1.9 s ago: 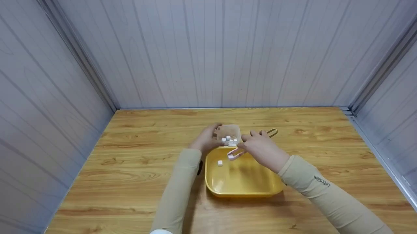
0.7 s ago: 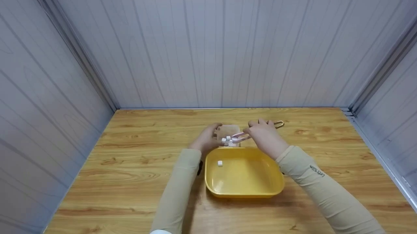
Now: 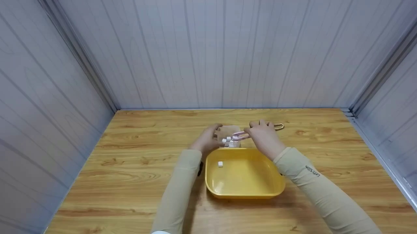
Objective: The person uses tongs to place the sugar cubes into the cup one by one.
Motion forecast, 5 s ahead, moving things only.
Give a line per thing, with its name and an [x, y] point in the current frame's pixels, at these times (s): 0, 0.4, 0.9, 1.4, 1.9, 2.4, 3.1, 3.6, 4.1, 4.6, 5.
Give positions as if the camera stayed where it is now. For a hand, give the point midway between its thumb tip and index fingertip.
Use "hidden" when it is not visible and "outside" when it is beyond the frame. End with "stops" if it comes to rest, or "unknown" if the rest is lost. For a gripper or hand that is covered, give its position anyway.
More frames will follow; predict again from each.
pink-tipped metal tongs: [256, 132] [257, 132] [258, 133] [259, 132] [258, 132] [251, 139] [246, 149] [243, 155] stops
right hand: [248, 133] [248, 133] [250, 132] [252, 131] [250, 132] [243, 138] [239, 149] [236, 156] stops

